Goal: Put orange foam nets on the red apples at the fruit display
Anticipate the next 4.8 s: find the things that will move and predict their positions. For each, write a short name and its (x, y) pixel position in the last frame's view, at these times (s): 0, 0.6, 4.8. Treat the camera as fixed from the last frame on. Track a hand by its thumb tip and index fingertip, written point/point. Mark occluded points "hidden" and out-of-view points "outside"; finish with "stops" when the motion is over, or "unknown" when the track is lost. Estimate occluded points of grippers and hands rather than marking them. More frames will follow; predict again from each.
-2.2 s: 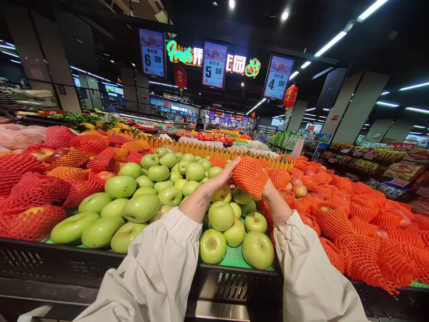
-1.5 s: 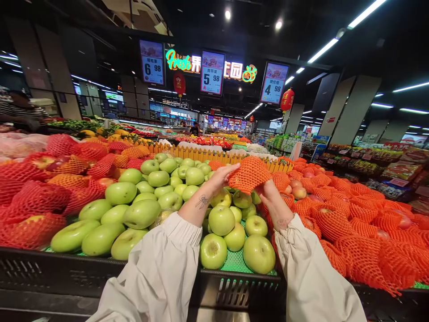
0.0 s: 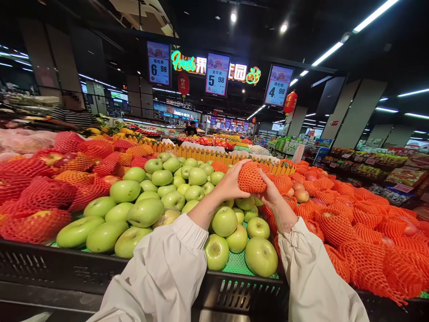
red apple: (252, 178) (247, 167) hidden
orange foam net: (252, 179) (244, 170) hidden
left hand: (252, 194)/(252, 161) (253, 185)/(240, 152) (251, 188)/(250, 189)
right hand: (257, 168)/(247, 170) (248, 179)/(248, 173) unknown

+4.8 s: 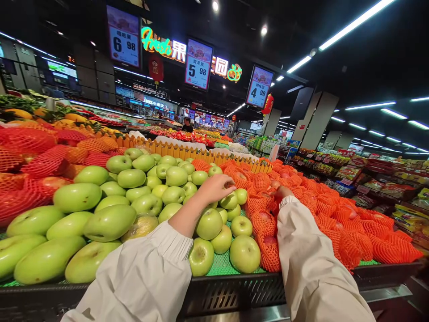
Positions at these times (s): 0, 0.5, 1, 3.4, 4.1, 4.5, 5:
red apple: hidden hidden hidden (200, 150) (206, 156) (213, 163) (225, 174)
orange foam net: hidden hidden hidden hidden (228, 169) (227, 179) (226, 186)
left hand: (235, 188)/(234, 188) (235, 187)/(233, 188) (235, 188)/(234, 189) (215, 155)/(185, 141) (220, 161)/(197, 151) (226, 162)/(216, 161) (235, 183)/(227, 174)

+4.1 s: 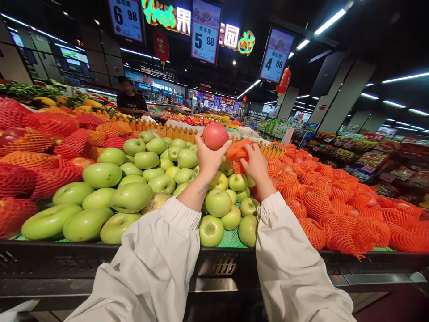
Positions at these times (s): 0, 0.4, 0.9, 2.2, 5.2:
red apple: (215, 137) (222, 144) (234, 156) (234, 150) hidden
orange foam net: (238, 151) (236, 161) (235, 168) (245, 172) (251, 176)
left hand: (229, 142)/(206, 132) (236, 143)/(225, 143) (245, 165)/(236, 155) (246, 160)/(230, 147) unknown
right hand: (243, 157)/(242, 148) (233, 160)/(238, 158) (234, 163)/(234, 151) (243, 162)/(248, 150) (264, 151)/(263, 154)

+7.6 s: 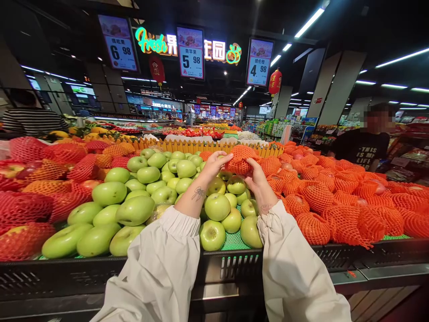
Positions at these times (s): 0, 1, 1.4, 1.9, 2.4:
red apple: (241, 160) (248, 158) (246, 159) (255, 157) (261, 156)
orange foam net: (241, 160) (248, 158) (246, 159) (255, 157) (261, 156)
left hand: (236, 155)/(227, 156) (241, 171)/(232, 161) (244, 171)/(239, 171) (212, 160)/(208, 157) (190, 238)/(192, 216)
right hand: (243, 158)/(242, 159) (256, 150)/(247, 152) (257, 150)/(245, 151) (267, 150)/(253, 147) (271, 153)/(261, 149)

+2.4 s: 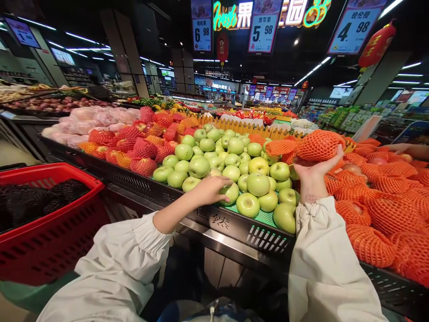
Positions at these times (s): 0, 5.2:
left hand: (230, 201)/(234, 185) (284, 148)/(282, 145)
right hand: (337, 144)/(324, 139) (398, 103)/(387, 109)

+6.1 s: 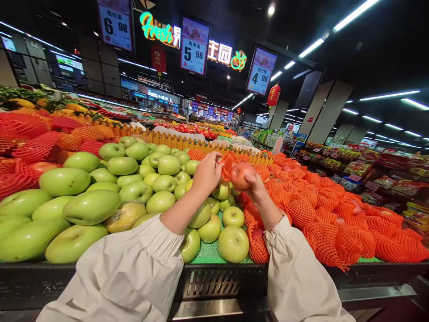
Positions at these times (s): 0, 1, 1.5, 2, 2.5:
red apple: (242, 175) (242, 175) (230, 171) (230, 173) (230, 166)
left hand: (221, 163)/(223, 158) (238, 183)/(239, 184) (234, 184)/(225, 165) (233, 188)/(226, 167) (240, 175)/(225, 166)
right hand: (243, 173)/(238, 167) (247, 166)/(245, 167) (235, 175)/(235, 166) (238, 175)/(245, 165) (240, 169)/(242, 160)

